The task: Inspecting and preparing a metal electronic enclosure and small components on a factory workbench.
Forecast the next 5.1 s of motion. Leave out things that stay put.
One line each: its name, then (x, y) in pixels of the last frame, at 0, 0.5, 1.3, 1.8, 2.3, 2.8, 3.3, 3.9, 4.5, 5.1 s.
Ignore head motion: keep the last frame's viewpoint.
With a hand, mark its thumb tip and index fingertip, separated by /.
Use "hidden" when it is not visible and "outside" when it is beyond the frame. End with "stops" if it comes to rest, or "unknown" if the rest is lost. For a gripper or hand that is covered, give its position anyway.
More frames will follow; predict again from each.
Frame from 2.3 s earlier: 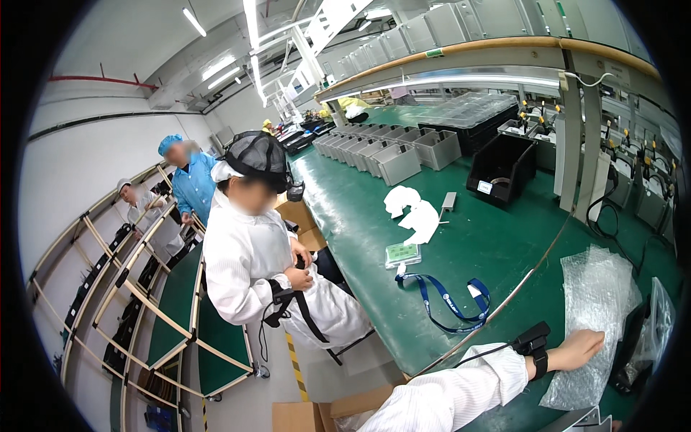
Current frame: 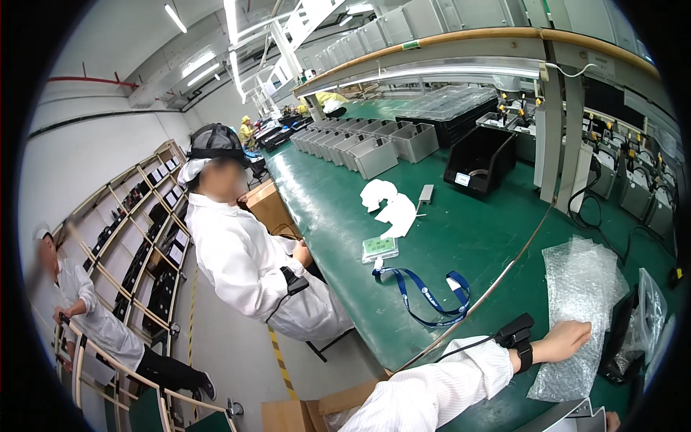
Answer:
left hand: (588, 335)/(580, 335) (588, 335)/(580, 334) (586, 336)/(578, 336) (585, 336)/(579, 335) (585, 337)/(578, 337) (585, 336)/(578, 336) (585, 335)/(577, 336) (584, 338)/(578, 338) (573, 335)/(567, 339) (576, 336)/(568, 339)

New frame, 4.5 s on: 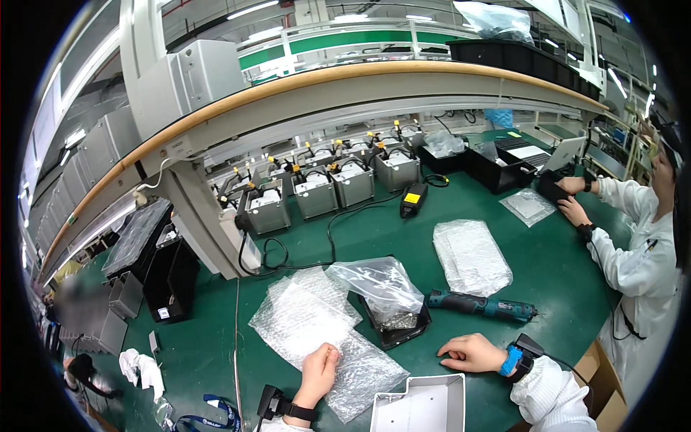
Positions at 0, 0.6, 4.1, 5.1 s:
left hand: (335, 352)/(337, 357) (340, 349)/(340, 354) (346, 341)/(343, 340) (323, 350)/(322, 361)
right hand: (445, 364)/(444, 356) (449, 363)/(448, 355) (455, 349)/(445, 345) (435, 365)/(433, 358)

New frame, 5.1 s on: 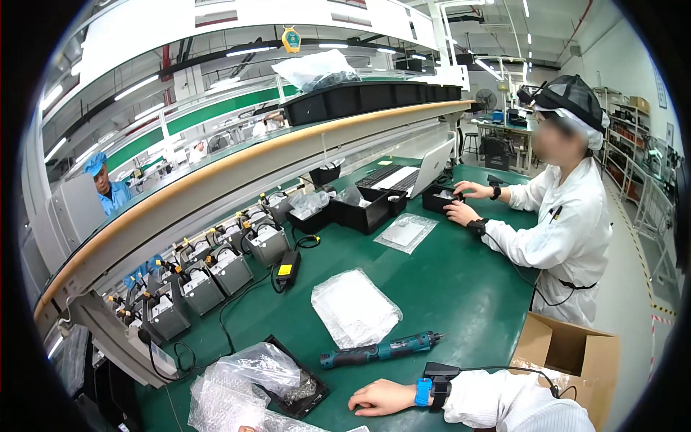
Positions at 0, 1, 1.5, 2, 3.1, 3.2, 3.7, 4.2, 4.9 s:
brown cardboard box with flaps: (566, 367) (566, 367) (566, 367) (566, 367) (574, 363) (562, 376) (555, 399) (544, 396) (566, 388)
left hand: (253, 431)/outside (254, 431)/outside (248, 431)/(258, 429) (241, 431)/outside (248, 430)/outside (249, 428)/(252, 431) (245, 426)/(246, 427) stops
right hand: (359, 414)/(356, 408) (360, 414)/(356, 408) (356, 414)/(354, 409) (343, 416)/(340, 412) (520, 406)/(526, 387) (558, 384)/(568, 359) outside (520, 407)/(518, 407) (488, 428)/(507, 395)

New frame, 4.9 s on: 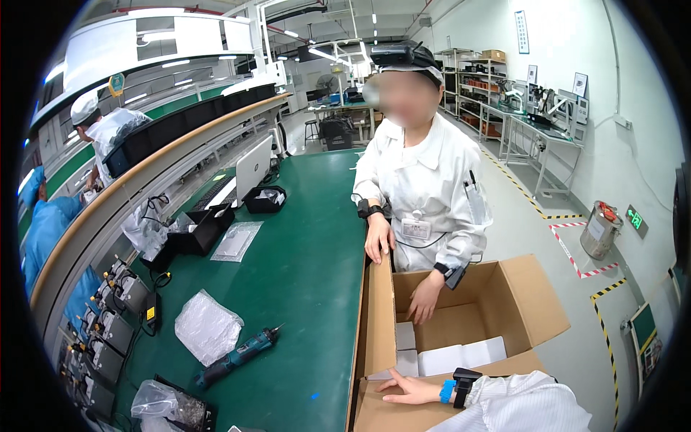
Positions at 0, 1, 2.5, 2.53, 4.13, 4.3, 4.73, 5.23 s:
brown cardboard box with flaps: (453, 335) (445, 340) (429, 353) (429, 353) (457, 327) (451, 316) stops
right hand: (386, 395)/(388, 360) (385, 408)/(381, 383) (385, 402)/(374, 389) (395, 400)/(382, 388) (576, 325)/(570, 320) (537, 310)/(536, 299) (239, 401)/(237, 396) (231, 399)/(229, 396)

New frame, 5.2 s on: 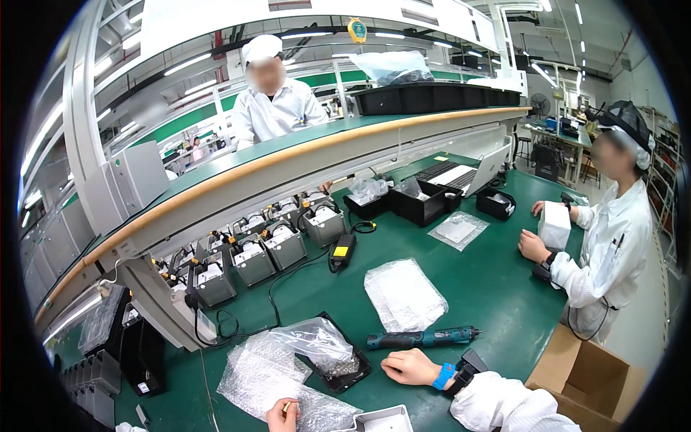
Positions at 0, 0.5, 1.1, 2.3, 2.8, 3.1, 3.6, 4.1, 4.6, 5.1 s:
left hand: (292, 403)/(296, 406) (294, 406)/(298, 402) (281, 405)/(288, 404) (277, 402)/(277, 397) (283, 405)/(285, 405) (284, 404)/(284, 399) (274, 401)/(278, 402) (274, 402)/(277, 401) (276, 406)/(278, 405) (272, 415)/(271, 412)
right hand: (386, 369)/(387, 366) (384, 382)/(382, 379) (377, 383)/(376, 379) stops

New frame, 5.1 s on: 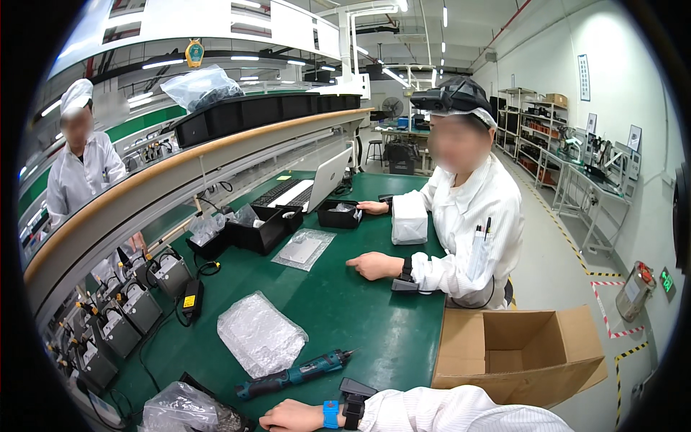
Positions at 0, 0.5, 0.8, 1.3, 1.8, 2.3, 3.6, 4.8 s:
right hand: outside/(271, 429) (278, 429)/(275, 426) (285, 419)/(283, 416) (287, 414)/(285, 412) (285, 421)/(282, 418) (275, 431)/(275, 427) outside/(271, 429) unknown

